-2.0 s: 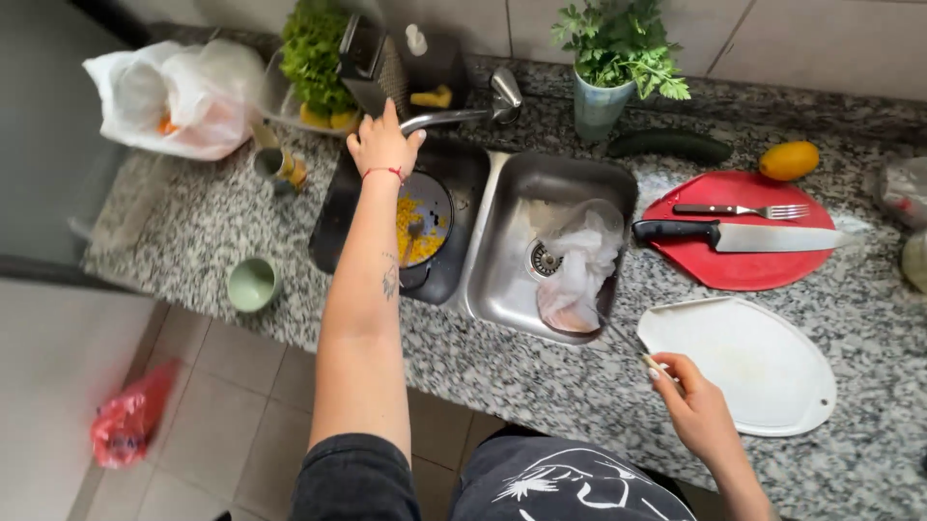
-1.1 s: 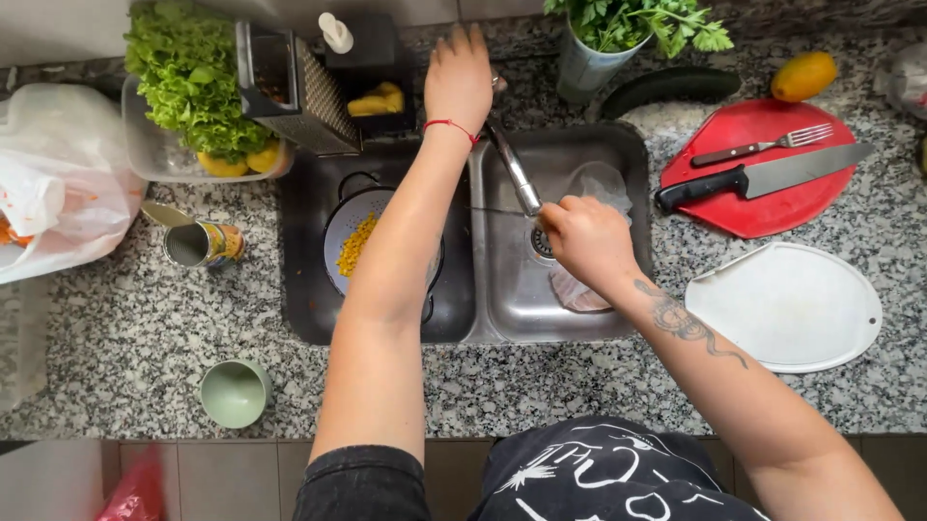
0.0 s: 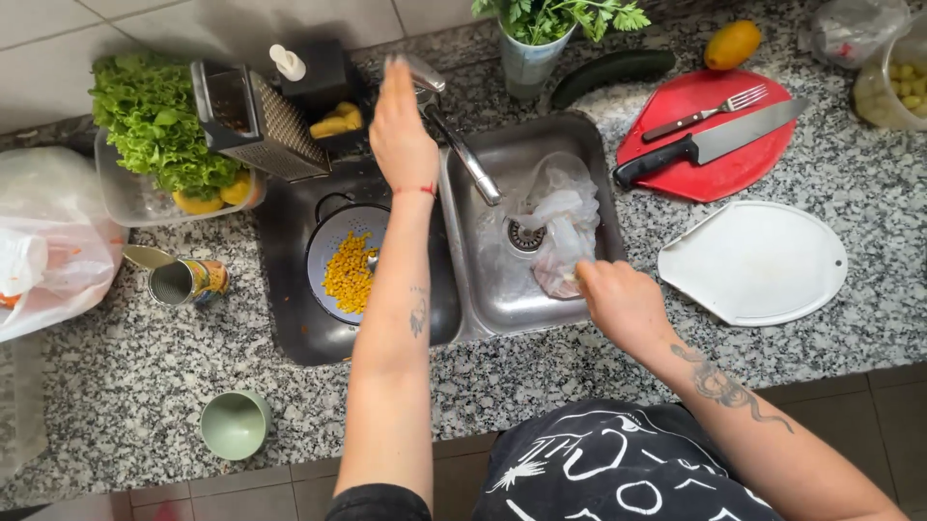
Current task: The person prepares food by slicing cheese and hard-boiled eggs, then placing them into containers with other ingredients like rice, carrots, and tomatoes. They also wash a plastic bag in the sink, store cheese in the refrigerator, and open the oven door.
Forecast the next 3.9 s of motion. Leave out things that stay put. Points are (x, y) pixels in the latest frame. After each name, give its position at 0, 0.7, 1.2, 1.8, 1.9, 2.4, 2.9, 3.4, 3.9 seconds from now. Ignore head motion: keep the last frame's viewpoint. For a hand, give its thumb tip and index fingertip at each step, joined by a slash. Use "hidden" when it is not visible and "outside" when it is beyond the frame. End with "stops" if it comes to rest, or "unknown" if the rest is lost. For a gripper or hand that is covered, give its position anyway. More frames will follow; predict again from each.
small knife with cream handle: (578, 271) (623, 321) (650, 300) (523, 317) (473, 389) outside outside outside outside
left hand: (395, 127)/(399, 60) (482, 274)/(465, 291) (546, 353)/(553, 299) (550, 426)/(517, 387) (522, 463)/(483, 428) outside outside outside outside
right hand: (585, 283)/(593, 289) (640, 336)/(630, 323) (632, 335)/(657, 326) (554, 347)/(540, 337) (493, 414)/(497, 408) outside outside outside outside

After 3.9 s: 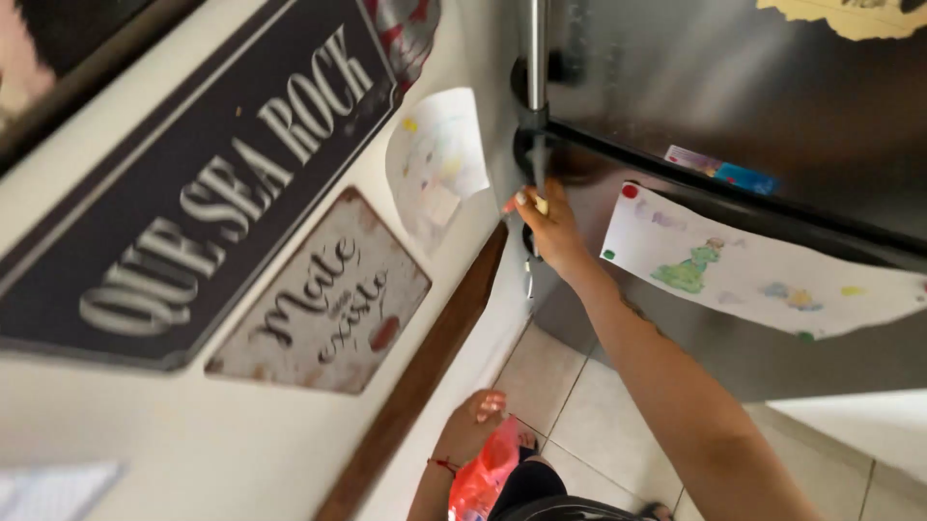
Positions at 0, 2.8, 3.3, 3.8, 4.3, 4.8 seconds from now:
small knife with cream handle: (537, 201) hidden outside outside outside outside
dark gray refrigerator door: (731, 275) outside outside outside outside hidden
clear rectangular egg container: hidden (645, 389) outside outside outside outside
peeled hard-boiled egg: hidden (643, 392) outside outside outside outside
peeled hard-boiled egg: hidden (630, 374) outside outside outside outside
left hand: (502, 414)/(506, 400) (604, 393)/(599, 378) outside outside outside outside
right hand: (520, 194)/(507, 214) outside outside outside outside outside

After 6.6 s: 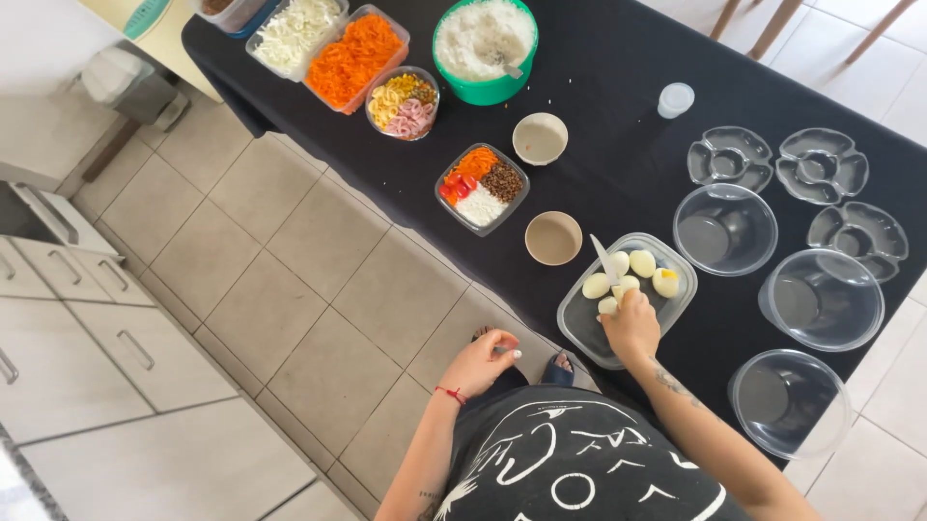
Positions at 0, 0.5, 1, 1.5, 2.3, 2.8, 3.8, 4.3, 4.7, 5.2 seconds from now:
small knife with cream handle: (607, 265) (588, 272) (620, 282) (726, 285) (666, 301) (659, 296) (659, 295) (659, 296) stops
peeled hard-boiled egg: (608, 307) (599, 313) (616, 308) (625, 286) (645, 266) (647, 267) (653, 265) (653, 269) (654, 269) (651, 276)
left hand: (517, 358)/(517, 344) (572, 343)/(571, 332) (604, 291)/(619, 320) (616, 271)/(630, 266) (634, 256)/(648, 234) (634, 255)/(649, 233) (642, 257)/(655, 230) (637, 254)/(653, 233) (641, 255)/(659, 233) (644, 259)/(658, 244)
right hand: (601, 318)/(625, 309) (590, 326)/(608, 313) (613, 327)/(626, 292) (709, 324)/(738, 323) (681, 359)/(679, 330) (675, 353)/(669, 324) stops

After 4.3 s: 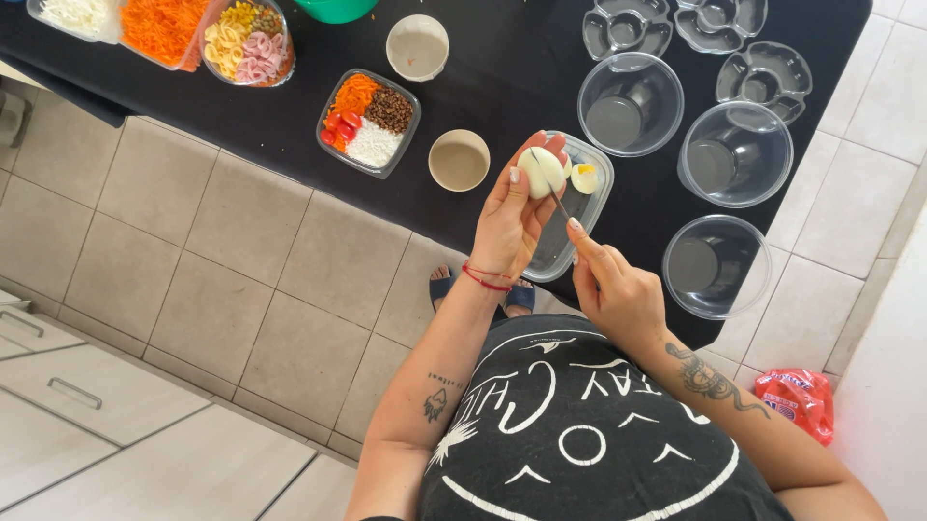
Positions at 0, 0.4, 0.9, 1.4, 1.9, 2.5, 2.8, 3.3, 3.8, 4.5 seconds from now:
small knife with cream handle: (558, 201) (560, 204) (560, 208) (567, 213) (689, 141) (466, 106) (423, 85) (406, 82) (395, 83) (394, 82)
peeled hard-boiled egg: (542, 172) (543, 173) (546, 181) (550, 184) (548, 186) (462, 195) (419, 167) (394, 154) (382, 152) (378, 150)
left hand: (519, 160)/(535, 131) (524, 161)/(541, 129) (532, 163)/(547, 142) (533, 162)/(552, 155) (528, 163)/(549, 158) (434, 176)/(448, 161) (384, 146)/(395, 135) (366, 140)/(372, 138) (349, 136)/(350, 128) (338, 140)/(335, 120)
right hand: (583, 256)/(569, 226) (582, 253)/(567, 222) (586, 257)/(573, 224) (592, 260)/(578, 228) (667, 196)/(648, 225) (459, 177)/(475, 160) (407, 146)/(424, 135) (379, 122)/(397, 121) (368, 129)/(386, 124) (370, 129)/(386, 125)

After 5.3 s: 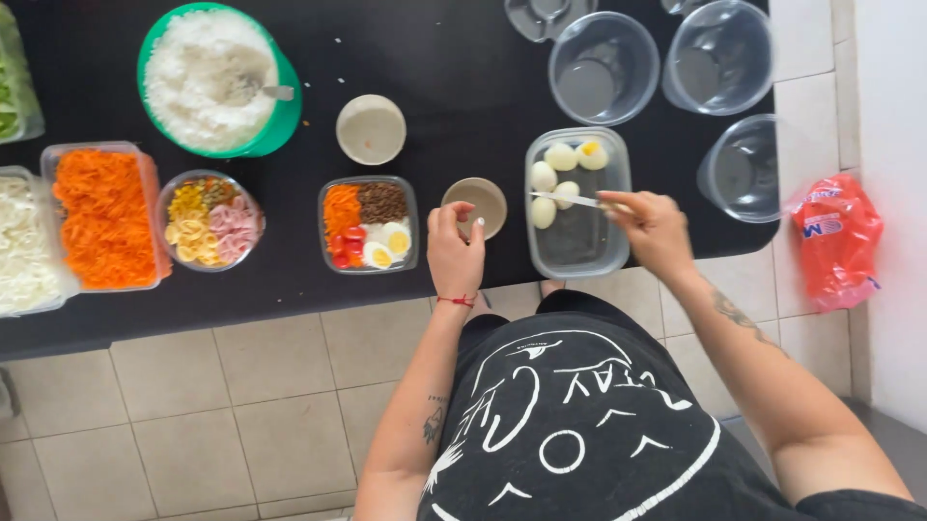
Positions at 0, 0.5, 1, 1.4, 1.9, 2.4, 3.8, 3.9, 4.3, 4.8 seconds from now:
small knife with cream handle: (582, 201) (701, 192) (736, 181) (729, 168) (679, 204) (678, 209) stops
peeled hard-boiled egg: (543, 211) (543, 211) (548, 208) (573, 200) (616, 187) (630, 189) (626, 196) (622, 196) (611, 188) (610, 188)
left hand: (480, 225)/(470, 212) (538, 233)/(539, 225) (581, 203)/(582, 192) (608, 202)/(591, 179) (631, 187)/(631, 162) (649, 188)/(647, 159) (644, 186)/(644, 167) (628, 185)/(638, 168) (655, 219)/(627, 163) (651, 214)/(628, 164)
right hand: (610, 213)/(600, 197) (744, 191)/(731, 188) (781, 175)/(771, 179) (755, 203)/(748, 186) (713, 243)/(700, 222) (710, 248)/(699, 228) stops

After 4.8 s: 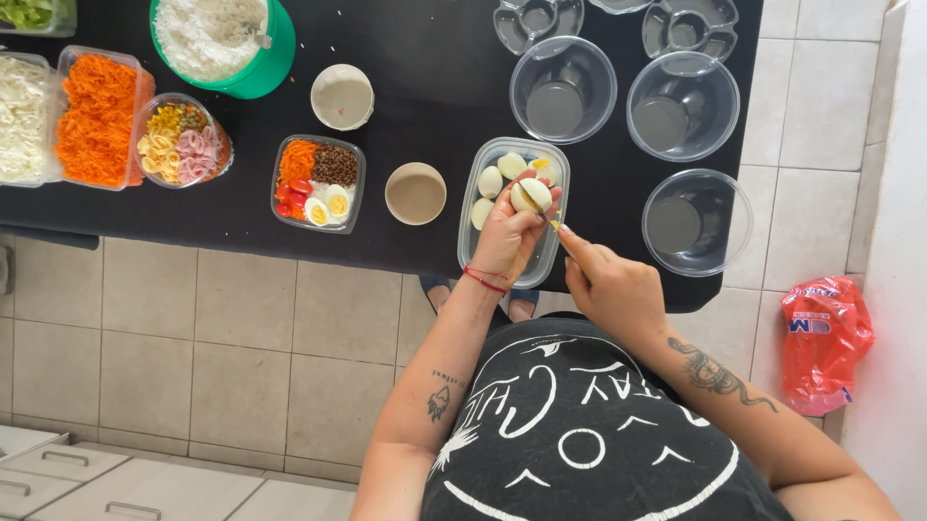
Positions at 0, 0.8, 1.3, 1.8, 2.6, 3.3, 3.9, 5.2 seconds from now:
small knife with cream handle: (547, 219) (567, 238) (569, 234) (565, 224) (575, 231) (585, 232) (651, 220) (200, 205)
peeled hard-boiled egg: (530, 195) (534, 200) (537, 193) (540, 192) (541, 192) (542, 191) (509, 183) (205, 275)
left hand: (543, 221)/(533, 169) (535, 189)/(538, 172) (556, 204)/(541, 168) (553, 198)/(543, 165) (548, 196)/(544, 164) (553, 197)/(548, 166) (513, 192)/(512, 161) (181, 260)/(215, 246)
right hand: (573, 264)/(560, 231) (580, 260)/(570, 229) (581, 261)/(573, 227) (582, 262)/(576, 229) (595, 269)/(589, 234) (609, 267)/(603, 237) (673, 269)/(656, 252) (205, 261)/(223, 248)

